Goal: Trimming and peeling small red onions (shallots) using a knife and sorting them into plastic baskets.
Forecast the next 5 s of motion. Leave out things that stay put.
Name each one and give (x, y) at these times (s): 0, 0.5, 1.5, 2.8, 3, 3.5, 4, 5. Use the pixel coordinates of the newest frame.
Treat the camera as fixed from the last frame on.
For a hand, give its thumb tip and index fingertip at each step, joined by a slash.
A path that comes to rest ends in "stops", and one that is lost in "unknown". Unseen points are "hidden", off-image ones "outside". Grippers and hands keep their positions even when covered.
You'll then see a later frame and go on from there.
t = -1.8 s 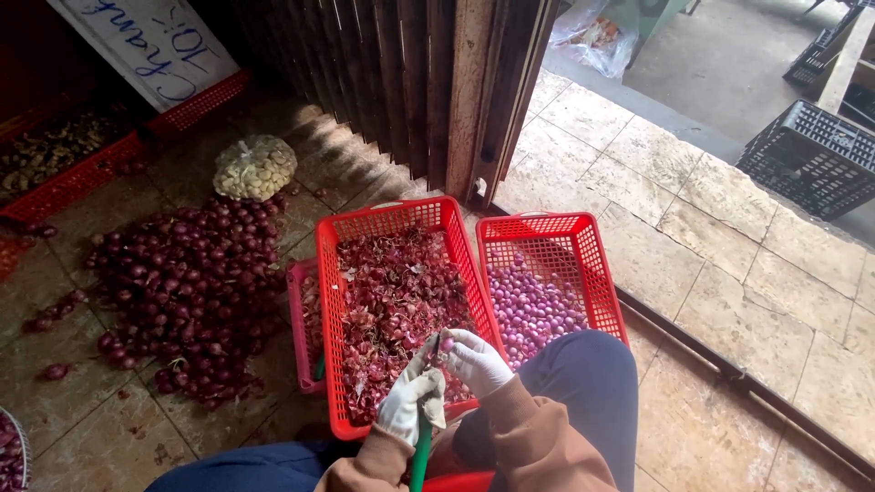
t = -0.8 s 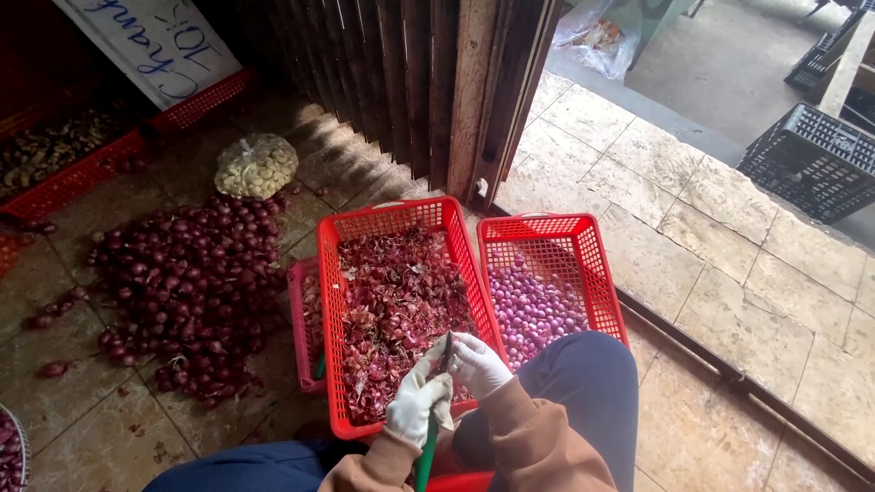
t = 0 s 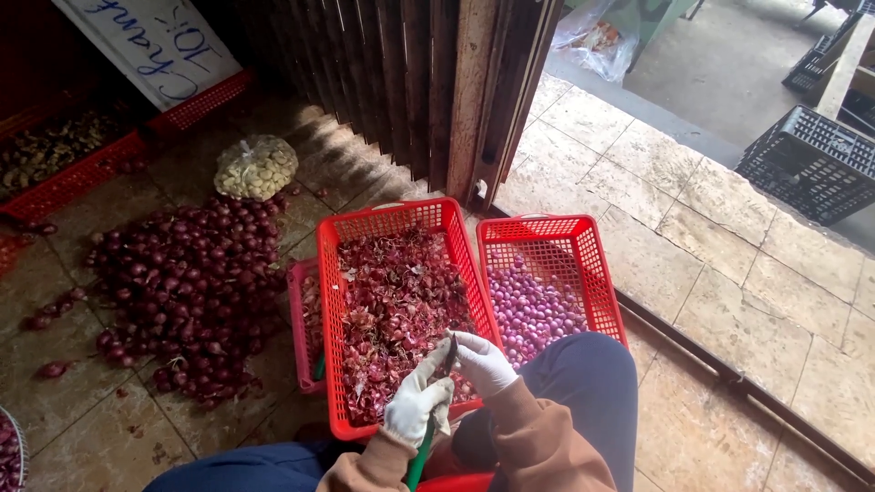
left hand: (450, 385)/(450, 342) (442, 379)/(439, 338) (428, 368)/(418, 334) (441, 373)/(440, 334) (436, 372)/(426, 331) (450, 381)/(448, 341) stops
right hand: (456, 349)/(447, 333) (453, 348)/(448, 335) (505, 318)/(494, 304) (452, 344)/(452, 342) (454, 344)/(453, 342) (454, 347)/(450, 351) (451, 348)/(441, 343) (450, 348)/(449, 348)

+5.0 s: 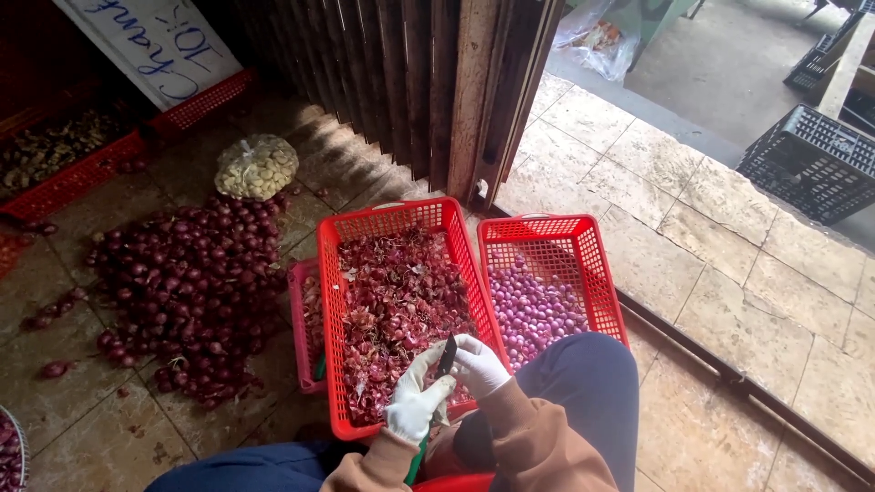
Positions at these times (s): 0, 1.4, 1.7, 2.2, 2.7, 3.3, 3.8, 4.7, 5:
green-handled knife: (429, 410) (415, 382) (437, 389) (423, 393) (435, 405) (427, 409) (427, 404) (409, 389) (410, 387)
small red shallot: (454, 354) (438, 345) (449, 342) (454, 334) (454, 341) (455, 338) (449, 338) hidden hidden
left hand: (452, 380)/(451, 342) (428, 372)/(418, 336) (446, 381)/(443, 342) (432, 362)/(421, 332) (456, 383)/(451, 337) (445, 379)/(450, 340) (439, 373)/(436, 334) (407, 355)/(412, 355) (408, 352)/(413, 344)
right hand: (450, 348)/(448, 347) (447, 346)/(438, 337) (452, 344)/(450, 335) (459, 339)/(454, 328) (456, 345)/(450, 331) (456, 345)/(453, 322) (455, 344)/(454, 329) (461, 343)/(459, 331) (448, 355)/(451, 335)

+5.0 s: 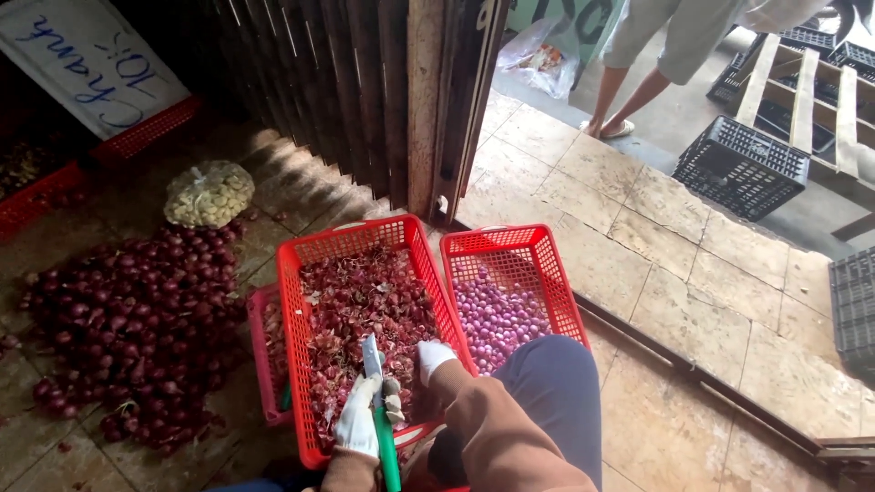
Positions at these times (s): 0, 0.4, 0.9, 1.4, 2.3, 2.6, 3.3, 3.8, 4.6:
green-handled knife: (381, 413) (383, 415) (395, 424) (396, 422) (400, 421) (398, 415) (396, 422) (389, 415) (402, 421)
small red shallot: hidden (409, 349) (410, 365) (417, 366) (414, 366) (414, 365) (412, 362) (401, 362) (414, 369)
left hand: (377, 377)/(382, 367) (368, 376)/(363, 355) (408, 391)/(402, 352) (410, 396)/(403, 358) (411, 395)/(403, 355) (409, 393)/(402, 358) (406, 384)/(405, 356) (395, 381)/(387, 352) (417, 389)/(407, 355)
right hand: (420, 375)/(421, 354) (415, 361)/(400, 343) (407, 367)/(409, 360) (409, 369)/(408, 366) (412, 360)/(403, 356) (413, 359)/(413, 359) (413, 361)/(415, 358) (410, 364)/(404, 356) (417, 364)/(413, 364)

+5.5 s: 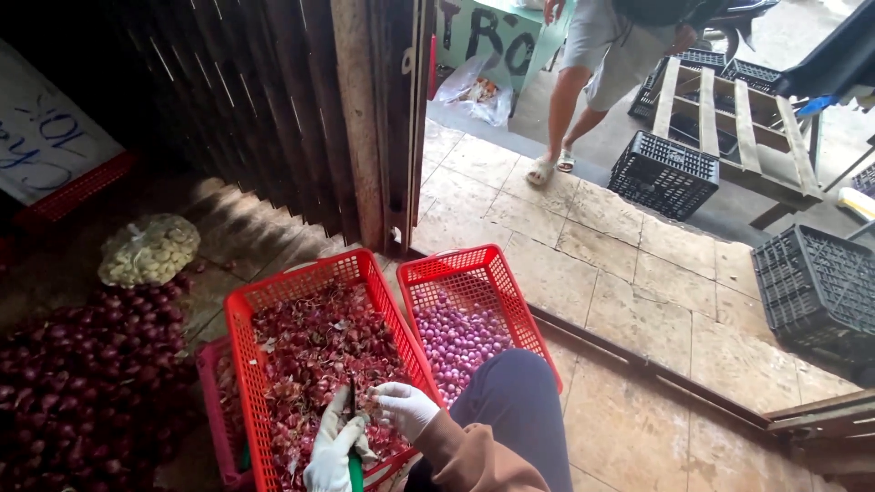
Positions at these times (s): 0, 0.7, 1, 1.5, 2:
left hand: (358, 420)/(343, 388) (373, 422)/(368, 397) (378, 420)/(373, 391) stops

